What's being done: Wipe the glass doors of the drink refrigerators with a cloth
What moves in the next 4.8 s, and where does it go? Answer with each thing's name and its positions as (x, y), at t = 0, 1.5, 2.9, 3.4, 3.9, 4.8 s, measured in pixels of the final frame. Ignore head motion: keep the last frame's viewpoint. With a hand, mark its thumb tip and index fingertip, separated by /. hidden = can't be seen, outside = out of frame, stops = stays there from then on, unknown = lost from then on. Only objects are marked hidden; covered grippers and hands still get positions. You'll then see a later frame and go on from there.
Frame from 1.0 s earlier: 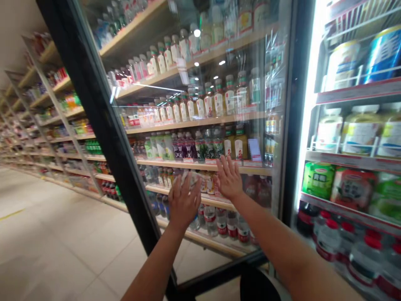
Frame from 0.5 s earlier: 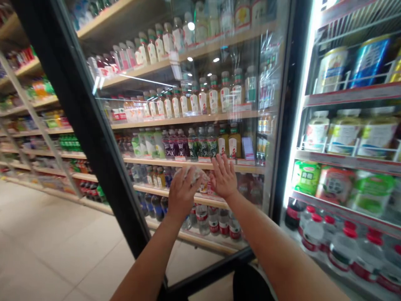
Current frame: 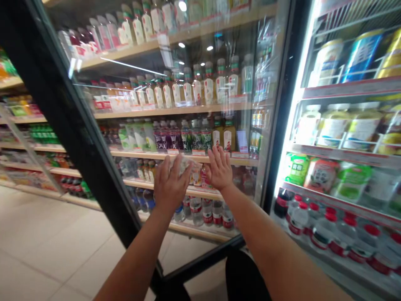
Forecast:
crumpled whitish cloth: (182, 169) (174, 137) (173, 98) (158, 92) (153, 93) (159, 84)
left hand: (187, 172)/(193, 161) (173, 153)/(183, 137) (179, 121)/(187, 102) (167, 118)/(175, 98) (165, 116)/(174, 98) (171, 111)/(178, 90)
right hand: (206, 167)/(207, 151) (228, 141)/(230, 124) (228, 144)/(228, 128) (229, 143)/(229, 127) (229, 143)/(230, 126) (236, 119)/(240, 99)

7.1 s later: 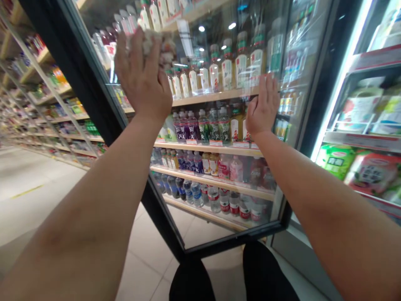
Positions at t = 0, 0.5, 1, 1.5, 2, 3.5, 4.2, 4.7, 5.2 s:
crumpled whitish cloth: (154, 48) (140, 48) (162, 76) (172, 98) (171, 104) (194, 165) (177, 166) (202, 173) (196, 183)
left hand: (162, 76)/(164, 44) (155, 75)/(151, 43) (169, 99)/(170, 75) (173, 112)/(179, 91) (174, 121)/(179, 99) (192, 174)/(202, 163) (188, 181)/(187, 169) (201, 182)/(209, 172) (197, 189)/(205, 180)
right hand: (256, 101)/(261, 77) (257, 101)/(261, 77) (257, 102)/(263, 79) (256, 102)/(262, 78) (237, 101)/(240, 78) (240, 105)/(240, 83) stops

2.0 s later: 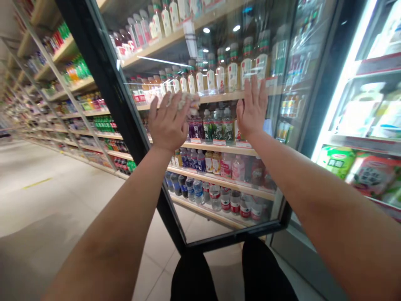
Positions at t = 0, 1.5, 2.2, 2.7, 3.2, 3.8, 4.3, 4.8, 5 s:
crumpled whitish cloth: (182, 103) (199, 161) (183, 161) (206, 169) (200, 178) (180, 165) (198, 156) (226, 165) (224, 161)
left hand: (183, 119)/(189, 99) (197, 169)/(207, 158) (192, 175)/(193, 163) (205, 177)/(212, 167) (200, 184)/(208, 175) (188, 179)/(187, 168) (205, 167)/(210, 155) (226, 173)/(236, 164) (225, 171)/(234, 162)
right hand: (241, 102)/(245, 81) (244, 106)/(245, 85) (244, 106)/(245, 85) (245, 105)/(245, 85) (244, 106)/(245, 86) (245, 106)/(245, 85) (244, 106)/(244, 86) (240, 111)/(244, 91) (244, 119)/(245, 102)

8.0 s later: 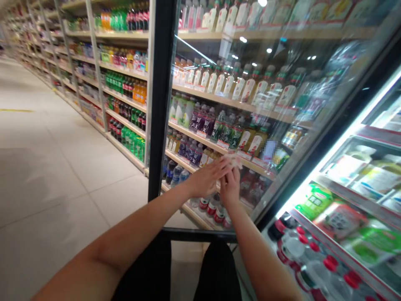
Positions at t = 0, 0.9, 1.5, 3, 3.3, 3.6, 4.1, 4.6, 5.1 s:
crumpled whitish cloth: (231, 161) (228, 157) (215, 148) (227, 117) (222, 122) (226, 123) (223, 136) (233, 134) (253, 132)
left hand: (216, 179)/(231, 166) (202, 139)/(207, 120) stops
right hand: (222, 178)/(222, 167) (222, 165)/(225, 151) (213, 156)/(207, 154) (223, 134)/(218, 128) (219, 135)/(217, 119) (221, 136)/(221, 119) (219, 145)/(220, 130) (229, 145)/(230, 130) (248, 144)/(251, 130)

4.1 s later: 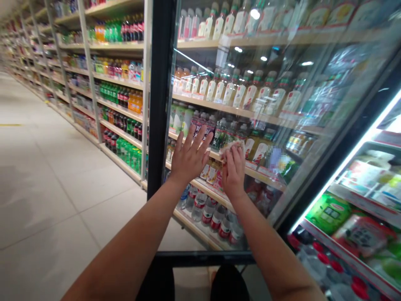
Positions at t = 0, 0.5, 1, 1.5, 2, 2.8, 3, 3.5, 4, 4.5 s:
crumpled whitish cloth: (232, 150) (243, 147) (265, 143) (283, 146) (295, 154) (304, 174) (302, 164) (286, 147) (254, 134) (241, 114)
right hand: (228, 160)/(230, 144) (239, 159)/(240, 144) (259, 157)/(263, 141) (274, 159)/(283, 143) (287, 164)/(296, 151) (296, 175)/(307, 167) (293, 169)/(305, 158) (280, 155)/(288, 138) (248, 143)/(250, 123) (233, 127)/(233, 104)

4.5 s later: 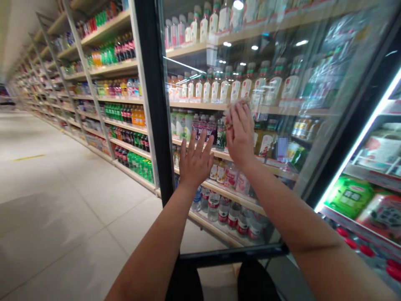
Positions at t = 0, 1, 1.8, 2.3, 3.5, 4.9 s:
crumpled whitish cloth: (238, 111) (285, 86) (308, 127) (318, 154) (275, 184) (223, 199)
right hand: (232, 125)/(229, 103) (268, 109)/(273, 84) (296, 142)/(305, 125) (303, 164)/(315, 150) (266, 191)/(273, 179) (223, 211)/(214, 206)

